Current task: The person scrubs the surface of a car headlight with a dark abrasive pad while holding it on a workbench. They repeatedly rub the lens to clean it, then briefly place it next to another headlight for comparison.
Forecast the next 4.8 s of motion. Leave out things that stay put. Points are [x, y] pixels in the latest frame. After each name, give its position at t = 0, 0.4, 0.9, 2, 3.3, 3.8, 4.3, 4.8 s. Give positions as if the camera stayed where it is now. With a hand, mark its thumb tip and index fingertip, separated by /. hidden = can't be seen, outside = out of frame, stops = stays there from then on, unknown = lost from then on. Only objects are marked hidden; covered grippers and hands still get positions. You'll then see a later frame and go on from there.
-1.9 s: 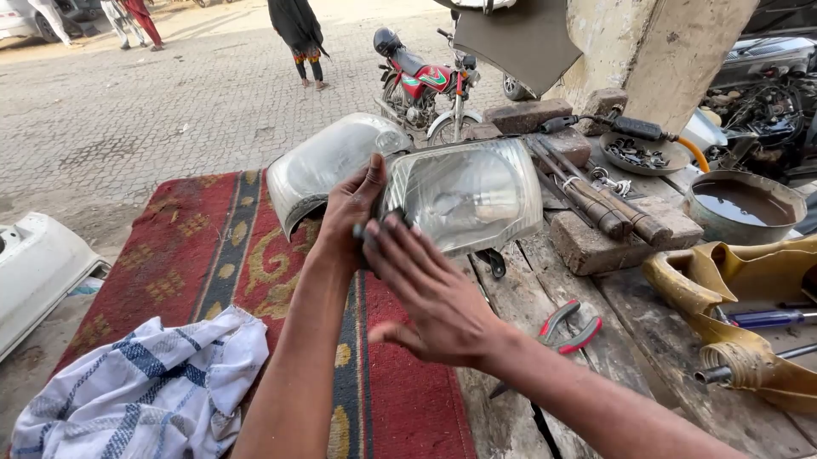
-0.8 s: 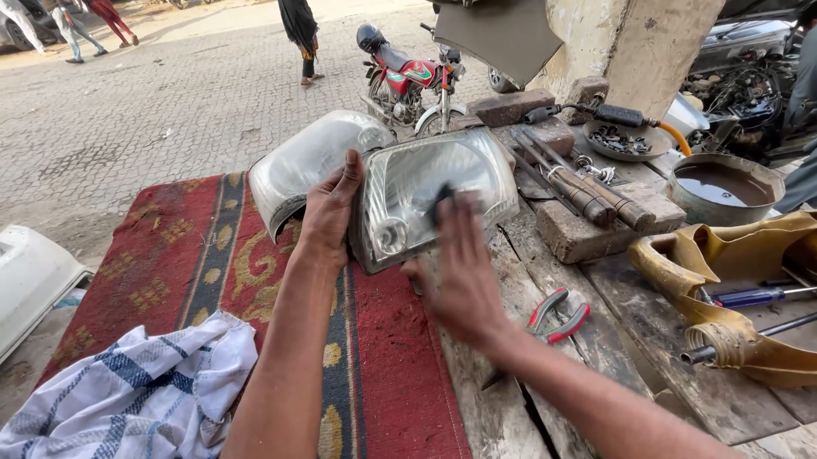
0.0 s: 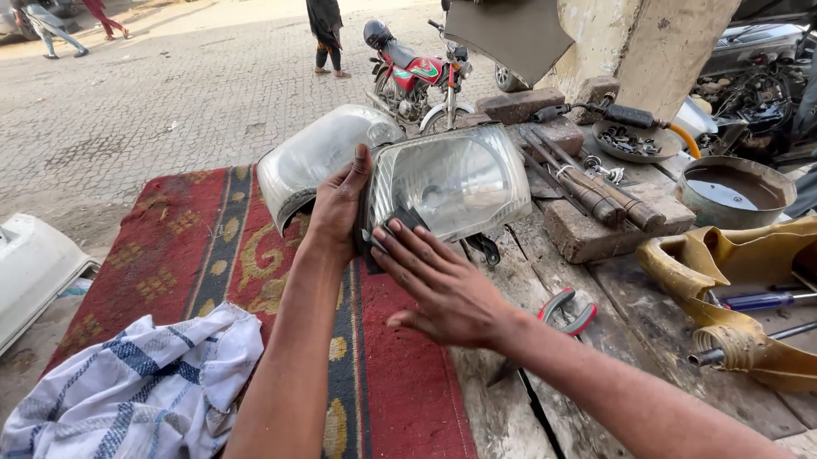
clear car headlight: [447, 187] [447, 194] [459, 193] [448, 195] [464, 199] stops
dark abrasive pad: [398, 229] [444, 180] [419, 168] [509, 136] [555, 164] [535, 149] [498, 141] [523, 185]
left hand: [372, 144]/[385, 163] [380, 142]/[394, 158] [381, 147]/[393, 158] [387, 154]/[394, 157] [386, 160]/[392, 157] [389, 159]/[395, 155] [387, 166]/[391, 157] [387, 159]/[393, 153]
right hand: [383, 328]/[372, 249] [425, 250]/[432, 181] [392, 242]/[400, 171] [468, 179]/[501, 134] [535, 166]/[554, 148] [496, 166]/[534, 138] [459, 188]/[490, 132] [470, 221]/[520, 176]

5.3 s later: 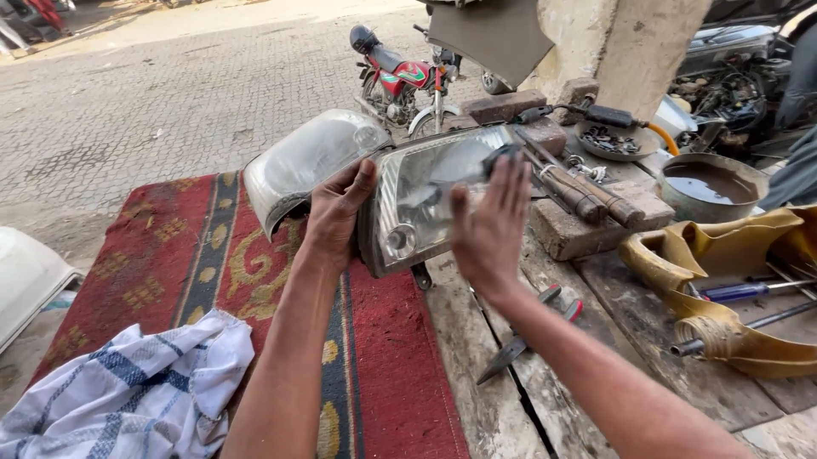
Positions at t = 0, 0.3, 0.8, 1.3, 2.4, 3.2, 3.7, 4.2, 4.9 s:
clear car headlight: [437, 196] [433, 197] [460, 199] [444, 197] [447, 194] [442, 201] [454, 198] [453, 197] [444, 189]
dark abrasive pad: [503, 159] [453, 129] [389, 187] [431, 151] [409, 200] [456, 130] [406, 146] [443, 152] [422, 196]
right hand: [452, 194]/[501, 155] [426, 177]/[454, 129] [376, 280]/[382, 197] [410, 211]/[429, 148] [374, 300]/[388, 206] [439, 175]/[455, 136] [401, 193]/[398, 153] [402, 226]/[421, 151] [386, 278]/[400, 200]

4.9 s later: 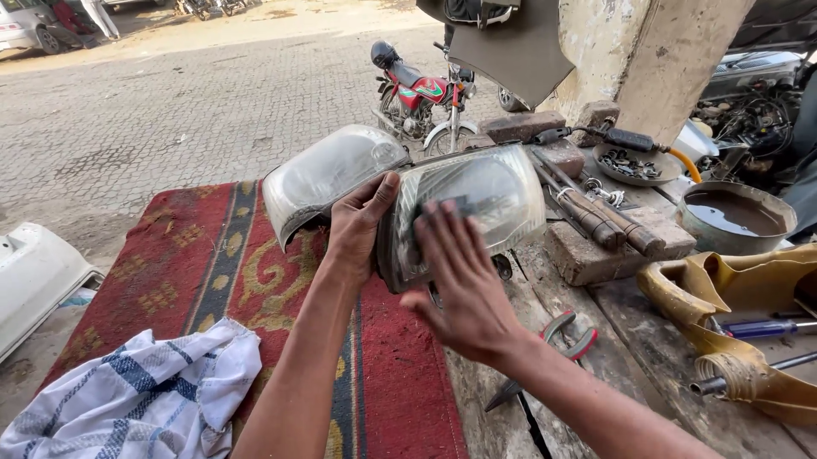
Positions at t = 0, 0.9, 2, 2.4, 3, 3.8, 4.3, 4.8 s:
clear car headlight: [462, 208] [452, 214] [444, 214] [449, 212] [457, 211] [452, 215] stops
dark abrasive pad: [440, 214] [487, 203] [405, 233] [383, 222] [382, 202] [465, 215] [497, 215] [467, 238]
left hand: [397, 174]/[398, 170] [389, 179]/[390, 182] [374, 185]/[384, 195] [384, 180]/[392, 196] [384, 182]/[395, 188] [385, 177]/[390, 182] [379, 182]/[384, 189] [380, 181]/[387, 189]
right hand: [401, 296]/[418, 217] [439, 248]/[481, 198] [374, 318]/[388, 238] [367, 280]/[369, 223] [390, 253]/[376, 206] [417, 289]/[449, 217] [449, 265]/[483, 206] [402, 304]/[448, 229]

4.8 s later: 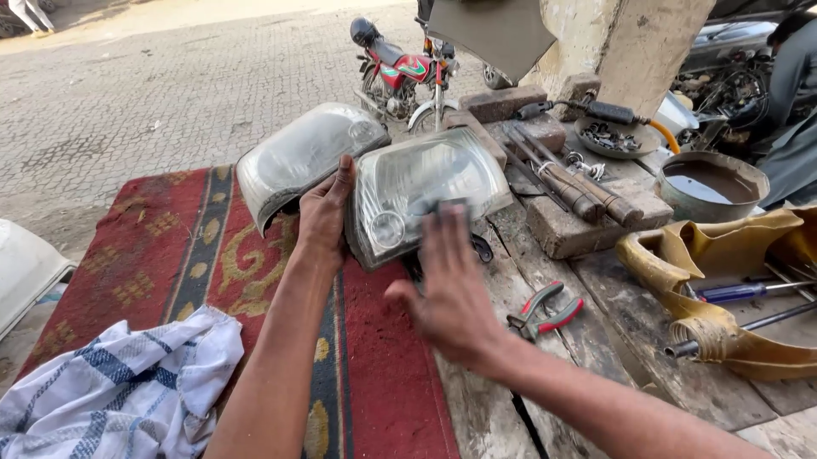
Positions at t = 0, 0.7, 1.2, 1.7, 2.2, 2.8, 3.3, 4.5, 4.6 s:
clear car headlight: [428, 193] [442, 192] [432, 197] [426, 194] [430, 197] [440, 198] [440, 199] [446, 192] [440, 196]
dark abrasive pad: [444, 214] [393, 164] [460, 175] [401, 240] [442, 154] [456, 129] [418, 135] [385, 157] [445, 123]
left hand: [355, 159]/[364, 167] [368, 155]/[377, 161] [363, 156]/[370, 161] [349, 162]/[362, 169] [364, 160]/[369, 162] [369, 158]/[374, 151] stops
right hand: [380, 283]/[426, 206] [362, 249]/[370, 177] [427, 245]/[444, 181] [368, 350]/[380, 257] [403, 206]/[435, 152] [431, 180]/[452, 137] [414, 173]/[412, 138] [378, 227]/[388, 155] [418, 176]/[441, 126]

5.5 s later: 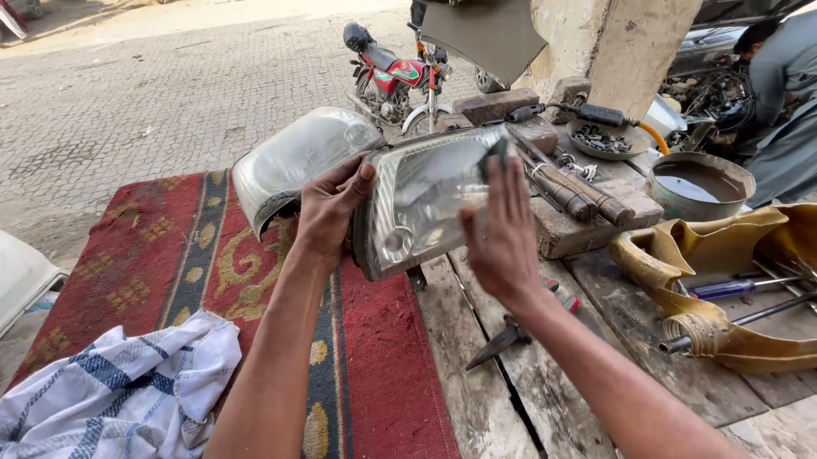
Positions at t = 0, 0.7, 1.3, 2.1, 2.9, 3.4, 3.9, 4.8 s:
dark abrasive pad: [497, 158] [435, 171] [518, 123] [508, 190] [497, 194] [503, 129] [389, 180] [402, 226]
left hand: [378, 163]/[375, 150] [371, 164]/[373, 147] [377, 163]/[374, 150] [369, 161]/[368, 151] [371, 162]/[370, 154] [374, 164]/[370, 154] [376, 158]/[375, 148] [361, 161]/[366, 163]
right hand: [464, 210]/[487, 157] [399, 244]/[422, 167] [498, 154]/[514, 125] [453, 228]/[500, 184] [436, 230]/[491, 190] [468, 162]/[497, 130] [369, 260]/[382, 186] [367, 319]/[385, 219]

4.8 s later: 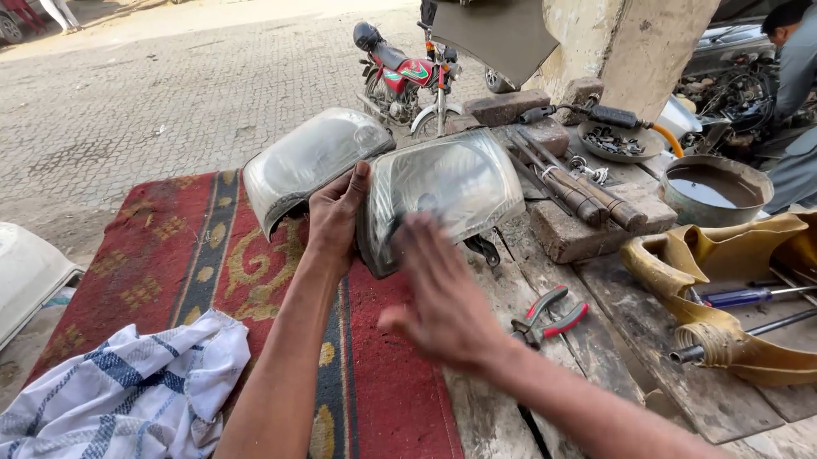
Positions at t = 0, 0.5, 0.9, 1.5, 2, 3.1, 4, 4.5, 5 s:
dark abrasive pad: [412, 229] [470, 201] [476, 140] [461, 127] [396, 196] [485, 136] [485, 176] [486, 199] [489, 174]
left hand: [371, 164]/[376, 165] [370, 165]/[374, 167] [384, 165]/[383, 159] [384, 167]/[383, 151] [372, 171]/[375, 157] [392, 171]/[388, 151] [383, 167]/[382, 151] [382, 165]/[382, 155] [378, 165]/[377, 155]
right hand: [376, 322]/[395, 222] [429, 264]/[461, 200] [439, 193]/[468, 141] [444, 178]/[456, 137] [381, 287]/[381, 214] [448, 188]/[475, 132] [523, 158]/[528, 171] [422, 247]/[474, 196] [439, 224]/[485, 170]

